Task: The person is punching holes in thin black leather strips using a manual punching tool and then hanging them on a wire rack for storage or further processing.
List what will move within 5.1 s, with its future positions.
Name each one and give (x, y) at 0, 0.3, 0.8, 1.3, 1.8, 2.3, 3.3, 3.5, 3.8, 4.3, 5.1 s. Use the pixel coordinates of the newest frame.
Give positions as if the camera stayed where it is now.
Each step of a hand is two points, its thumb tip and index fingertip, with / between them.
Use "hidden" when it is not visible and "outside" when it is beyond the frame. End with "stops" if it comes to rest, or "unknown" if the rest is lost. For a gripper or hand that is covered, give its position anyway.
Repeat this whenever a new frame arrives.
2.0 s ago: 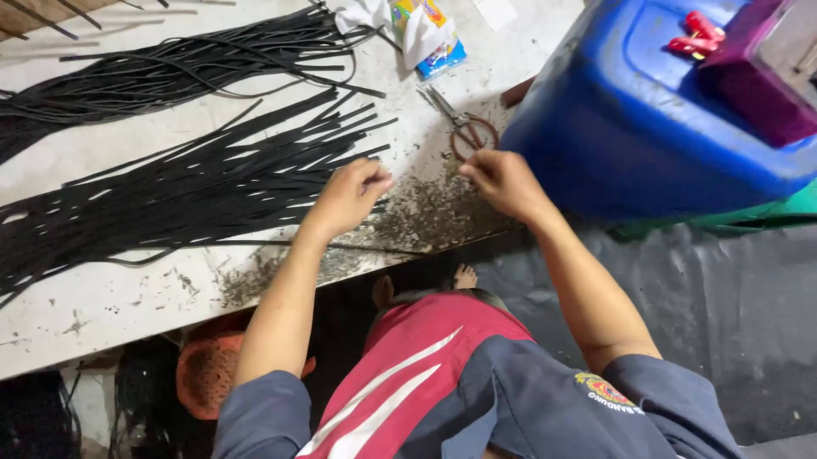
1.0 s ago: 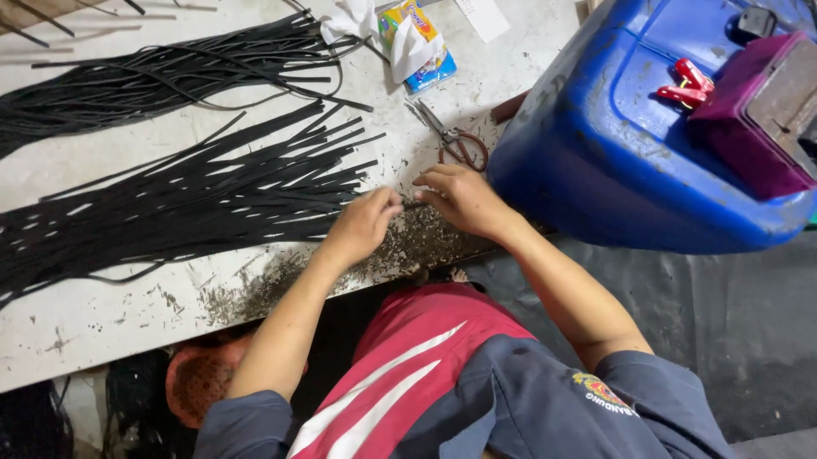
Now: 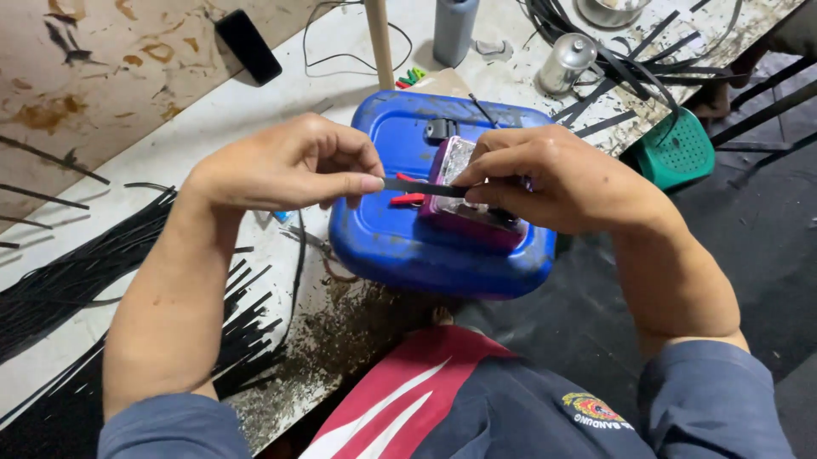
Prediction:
thin black leather strip: (421, 187) (439, 162) (465, 167) (466, 163) (470, 174) (473, 159) (462, 170) (476, 174) (501, 181) (492, 179) (502, 182)
left hand: (378, 186)/(377, 195) (387, 154)/(390, 150) (437, 165)/(438, 163) (437, 159)/(438, 156) (449, 187)/(445, 181) (446, 146)/(435, 160) (424, 170)/(422, 169) (439, 178)/(439, 175) (466, 187)/(465, 181) (475, 181)/(475, 184) (473, 187)/(476, 188)
right hand: (471, 197)/(450, 188) (499, 182)/(480, 171) (500, 182)/(489, 175) (501, 198)/(497, 174) (513, 186)/(502, 177) (506, 176)/(502, 169) (499, 185)/(497, 184) (516, 195)/(510, 190) (538, 201)/(534, 199) (518, 192)/(502, 186) (536, 201)/(519, 192)

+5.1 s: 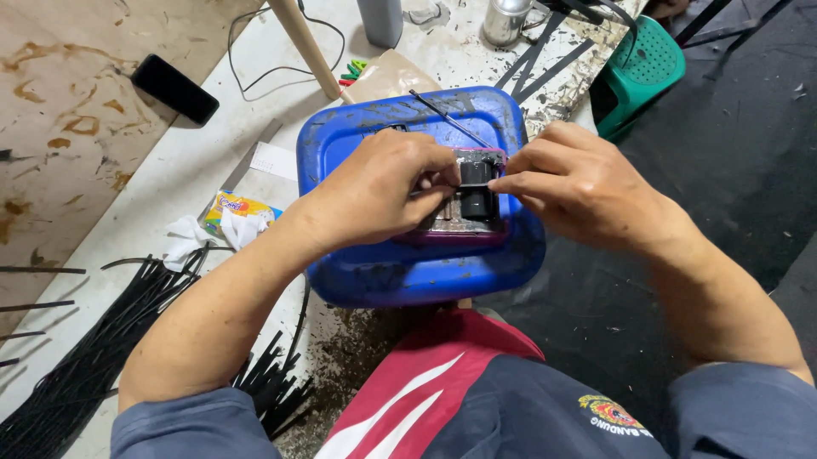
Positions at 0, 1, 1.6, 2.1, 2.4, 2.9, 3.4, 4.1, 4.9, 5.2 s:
right hand: (512, 188)/(492, 184) (492, 183)/(472, 188) (495, 189)/(477, 185) (490, 191)/(470, 185) (520, 195)/(508, 188) (528, 190)/(516, 185) (524, 189)/(510, 182) (514, 189)/(510, 186) (493, 182)/(490, 188) (510, 185)/(504, 191)

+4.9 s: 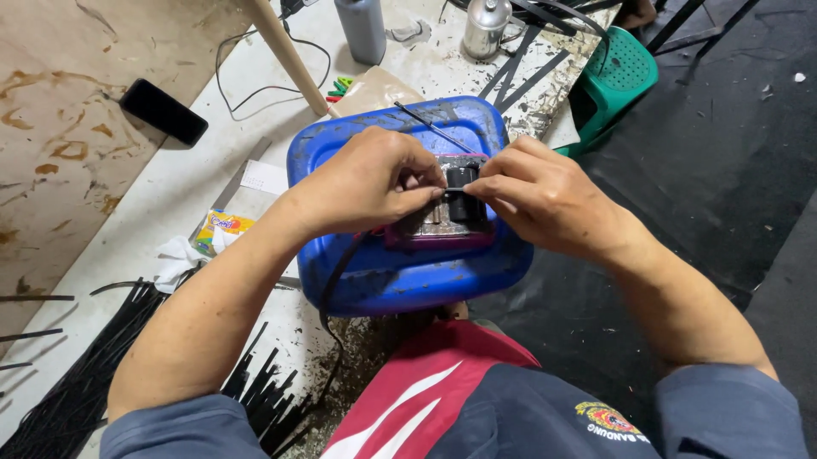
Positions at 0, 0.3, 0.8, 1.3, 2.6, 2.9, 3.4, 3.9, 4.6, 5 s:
thin black leather strip: (454, 190) (462, 188) (468, 189) (471, 188) (468, 187) (455, 188) stops
right hand: (479, 187)/(476, 193) (495, 189)/(490, 195) (501, 194)/(497, 196) (511, 188)/(507, 193) (506, 190)/(504, 193) (482, 186)/(479, 192) (473, 179)/(470, 186) (475, 181)/(474, 188) (468, 183)/(471, 187) (476, 185)/(479, 187)

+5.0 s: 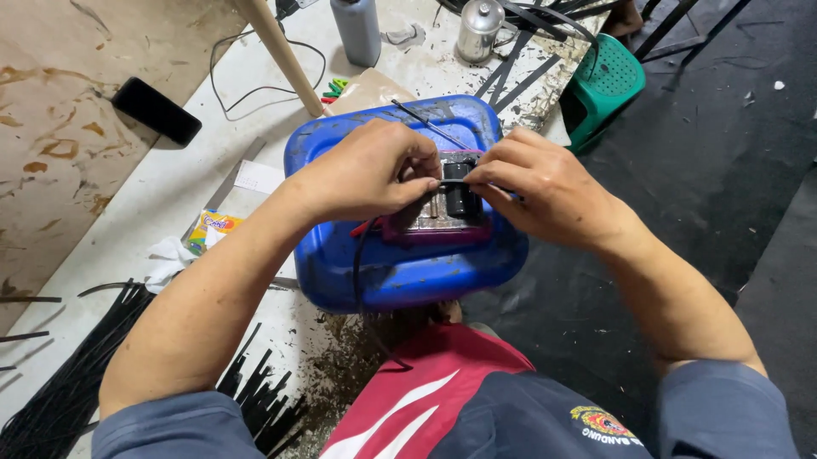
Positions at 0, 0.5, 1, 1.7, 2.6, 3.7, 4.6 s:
thin black leather strip: (452, 182) (457, 182) (463, 181) (454, 182) (470, 182) (464, 182) (462, 181)
right hand: (471, 182)/(473, 183) (479, 180)/(480, 182) (494, 181)/(493, 180) (471, 182)/(474, 180) (501, 186)/(509, 182) (488, 183)/(494, 180) (481, 183)/(489, 180)

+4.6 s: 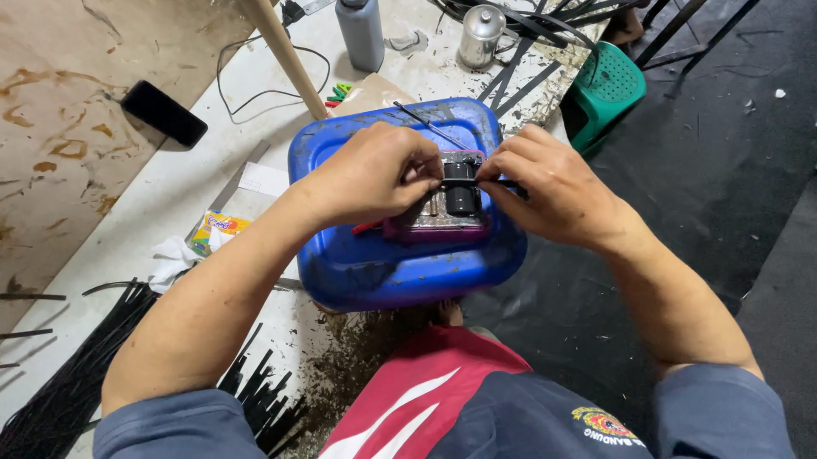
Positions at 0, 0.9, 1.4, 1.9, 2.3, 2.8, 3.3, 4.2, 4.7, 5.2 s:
thin black leather strip: (461, 181) (465, 182) (469, 183) (484, 183) (500, 183) (526, 184) (526, 216) (523, 387) (481, 445) outside
left hand: (432, 188)/(432, 186) (436, 187)/(439, 186) (435, 186)/(442, 185) (442, 183)/(441, 186) (463, 180)/(457, 190) (481, 176)/(487, 191) (519, 231)/(506, 243) (516, 396)/(528, 393) outside outside
right hand: (480, 183)/(487, 180) (485, 181)/(491, 181) (491, 184)/(494, 184) (513, 187)/(513, 187) (532, 183)/(530, 183) (558, 187)/(555, 188) (553, 222)/(555, 220) (571, 349)/(558, 355) (520, 376)/(509, 370) (482, 395)/(465, 401)

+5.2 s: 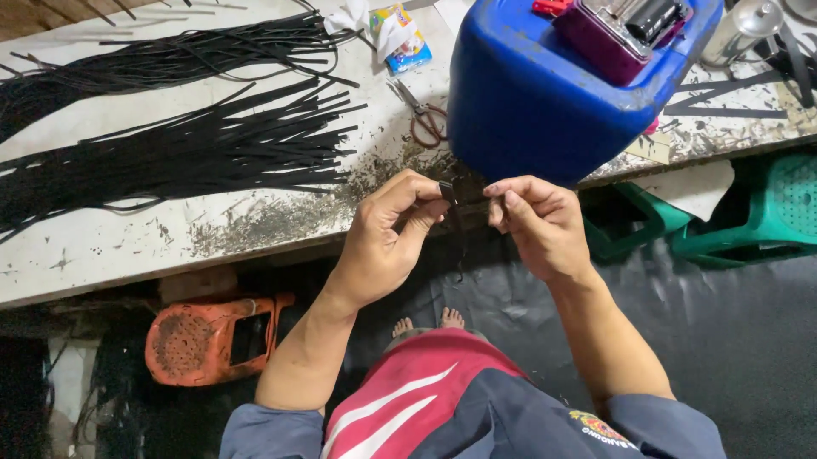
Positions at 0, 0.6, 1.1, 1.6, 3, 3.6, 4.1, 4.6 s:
thin black leather strip: (456, 219) (429, 222) (403, 231) (397, 222) (379, 234) (331, 278) (238, 346) (28, 407)
left hand: (443, 200)/(450, 207) (416, 211)/(421, 217) (394, 216)/(401, 219) (389, 218)/(394, 220) (346, 212)/(346, 222) (257, 282)/(261, 298) (56, 414)/(64, 425) outside
right hand: (507, 197)/(491, 192) (479, 187)/(463, 182) (450, 162)/(446, 156) (435, 191)/(442, 165) (372, 250)/(397, 232) (361, 276)/(374, 273) (314, 312)/(322, 312) (145, 324)/(169, 338)

